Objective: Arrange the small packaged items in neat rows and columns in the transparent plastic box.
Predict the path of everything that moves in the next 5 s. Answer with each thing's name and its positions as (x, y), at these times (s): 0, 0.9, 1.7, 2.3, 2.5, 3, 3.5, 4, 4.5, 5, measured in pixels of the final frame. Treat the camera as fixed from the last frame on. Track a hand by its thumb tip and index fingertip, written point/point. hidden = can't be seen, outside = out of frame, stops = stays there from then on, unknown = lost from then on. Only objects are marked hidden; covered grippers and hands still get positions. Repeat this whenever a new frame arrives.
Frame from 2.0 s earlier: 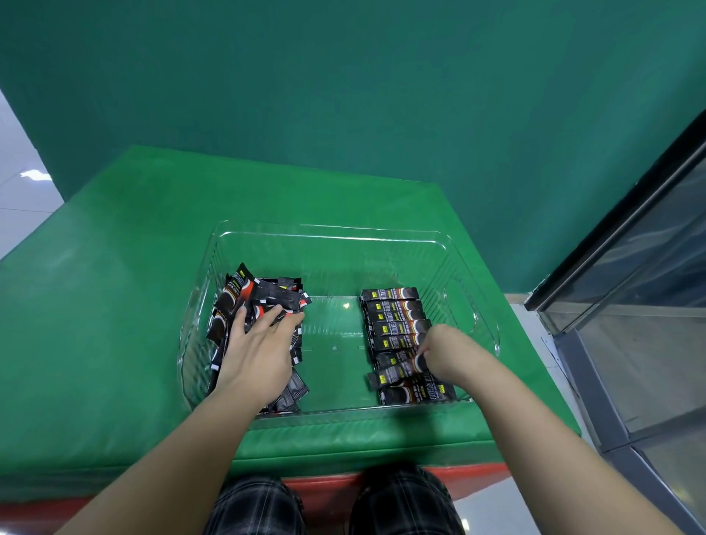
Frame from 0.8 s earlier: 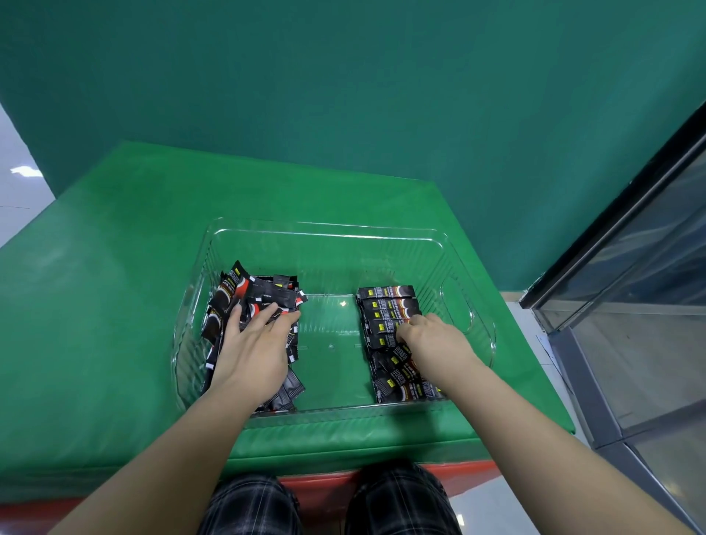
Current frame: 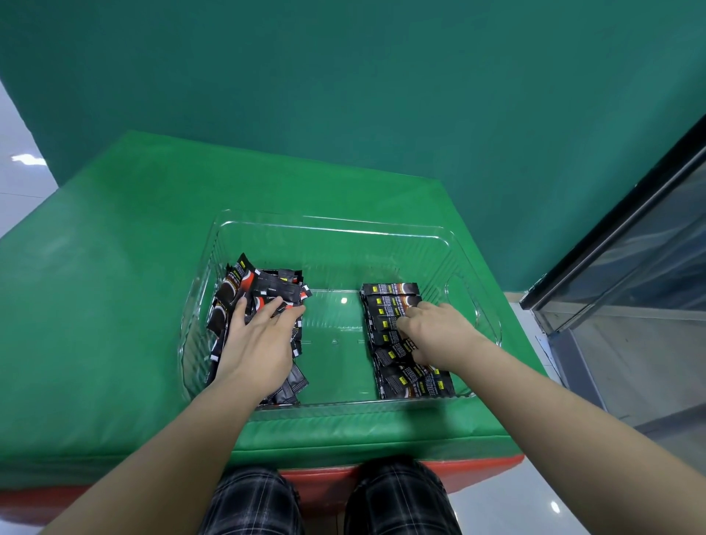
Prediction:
right hand: (413, 345)/(402, 324) (405, 380)/(399, 359) (404, 363)/(404, 348) (424, 362)/(403, 351) (414, 368)/(408, 351) (401, 369)/(403, 353) (411, 350)/(409, 345) (413, 365)/(397, 349) (411, 363)/(409, 358) (430, 359)/(431, 364)

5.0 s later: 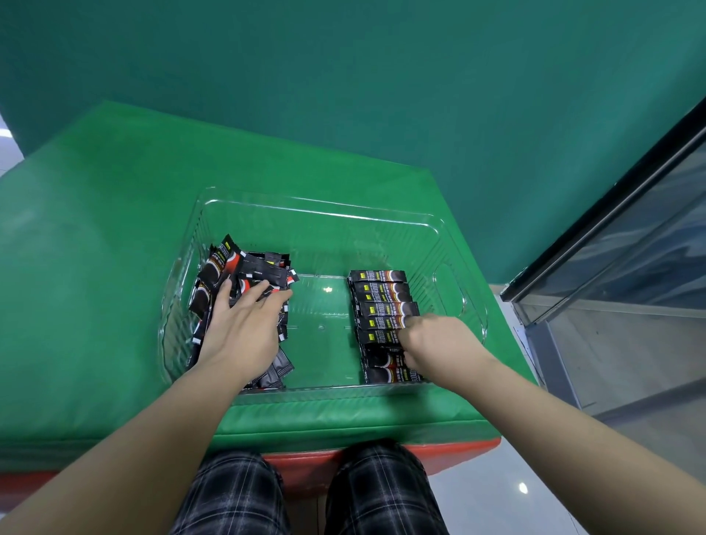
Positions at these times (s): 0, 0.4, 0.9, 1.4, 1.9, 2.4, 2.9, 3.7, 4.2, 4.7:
black coffee sachet: hidden hidden hidden (279, 364) (357, 342) (361, 325) (365, 319) (395, 329) (397, 372) (413, 368)
left hand: (266, 314)/(283, 274) (265, 315)/(283, 276) (264, 314)/(283, 274) (249, 321)/(281, 271) (251, 326)/(280, 274) (252, 321)/(281, 274) (257, 316)/(280, 273) (259, 316)/(282, 272) (256, 315)/(281, 273) (249, 322)/(281, 275)
right hand: (416, 345)/(417, 349) (389, 339)/(390, 329) (377, 337)/(351, 327) (263, 381)/(281, 377) (374, 350)/(380, 343) (376, 343)/(389, 340) (388, 315)/(383, 309) (387, 316)/(377, 313) (386, 349)/(376, 345) (305, 361)/(310, 351)

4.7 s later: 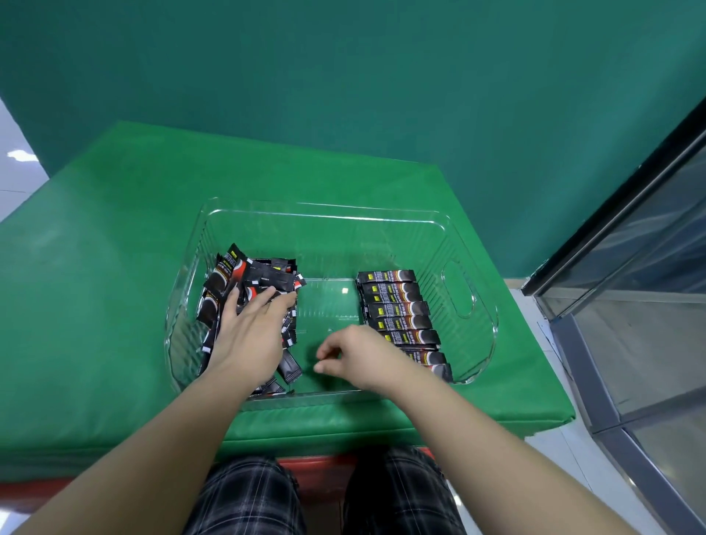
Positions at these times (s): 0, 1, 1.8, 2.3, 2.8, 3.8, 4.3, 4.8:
black coffee sachet: (287, 366) (362, 291) (361, 311) (379, 279) (371, 278) (387, 275) stops
right hand: (313, 365)/(318, 355) (361, 323)/(383, 328) (358, 307)/(368, 308) (387, 270)/(379, 269) (389, 282)/(360, 276) (399, 323)/(347, 324) (409, 337)/(359, 343) (414, 350)/(356, 358)

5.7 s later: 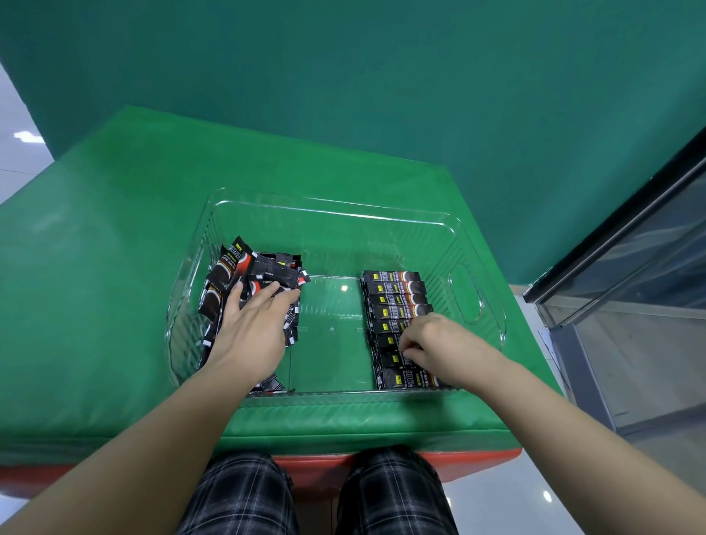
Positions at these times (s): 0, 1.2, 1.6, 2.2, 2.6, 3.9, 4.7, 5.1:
left hand: (257, 322)/(289, 273) (259, 320)/(289, 272) (262, 316)/(293, 271) (290, 348)/(286, 315) (306, 313)/(306, 282) (307, 336)/(297, 298) (301, 320)/(298, 283) (300, 320)/(300, 290)
right hand: (402, 347)/(400, 351) (384, 318)/(360, 307) (350, 302)/(344, 301) (326, 315)/(315, 287) (333, 315)/(325, 284) (333, 322)/(326, 285) (295, 288)/(301, 279) (305, 284)/(306, 283)

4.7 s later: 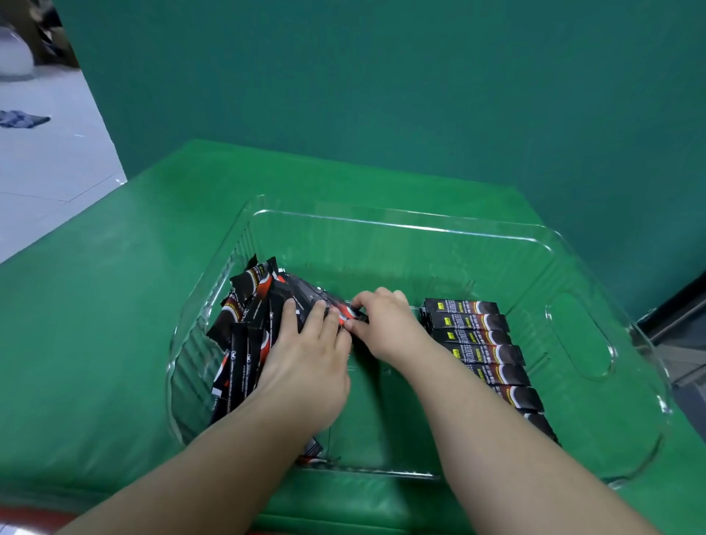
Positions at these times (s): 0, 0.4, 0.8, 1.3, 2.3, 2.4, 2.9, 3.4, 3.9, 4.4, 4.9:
black coffee sachet: hidden (349, 297) (365, 301) (367, 304) (372, 308) stops
black coffee sachet: (328, 302) (332, 300) (352, 311) hidden hidden hidden hidden (364, 319) (365, 320) (381, 322) (368, 325)
black coffee sachet: hidden (357, 297) (376, 304) (362, 302) (381, 291) (380, 287) (368, 308) (368, 335) (370, 339) (375, 347) (375, 347)
left hand: (350, 355)/(348, 309) (348, 354)/(349, 317) (352, 354)/(341, 311) (363, 354)/(342, 330) (358, 341)/(347, 301) (355, 343)/(339, 299) (339, 336)/(333, 294) (345, 341)/(332, 294) (343, 340)/(332, 288) (348, 340)/(342, 297) (345, 341)/(335, 296)
right hand: (344, 316)/(351, 305) (355, 311)/(356, 310) (382, 304)/(378, 285) (368, 304)/(359, 299) (395, 299)/(388, 292) (394, 297)/(387, 291) (397, 308)/(385, 305) (398, 321)/(373, 318) (385, 323)/(365, 320) (463, 308)/(429, 289) (379, 326)/(376, 310)

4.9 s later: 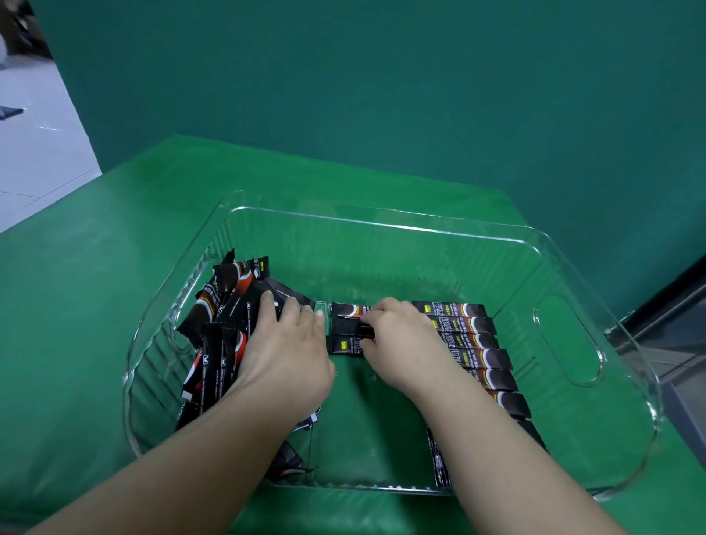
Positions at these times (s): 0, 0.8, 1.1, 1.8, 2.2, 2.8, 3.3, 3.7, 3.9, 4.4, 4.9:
black coffee sachet: (353, 328) (367, 338) stops
black coffee sachet: hidden hidden (300, 405) (307, 399) (345, 391) (342, 386) (354, 378) (334, 376) stops
black coffee sachet: hidden (283, 437) (283, 437) (283, 437) (283, 437) (283, 437) (283, 437) (283, 437) (282, 437) (309, 433) (344, 420)
left hand: (329, 344)/(319, 297) (335, 410)/(321, 323) (328, 363)/(325, 318) (321, 348)/(324, 312) (320, 345)/(324, 312) (322, 342)/(325, 317) (327, 351)/(324, 316) (318, 346)/(325, 314) stops
right hand: (365, 329)/(361, 312) (352, 343)/(347, 328) (325, 371)/(330, 381) (327, 389)/(329, 399) (376, 356)/(378, 352) (342, 386)/(347, 362) (359, 375)/(371, 367) (310, 425)/(313, 401) (310, 422)/(306, 417) (321, 438)/(317, 399) (335, 422)/(344, 398)

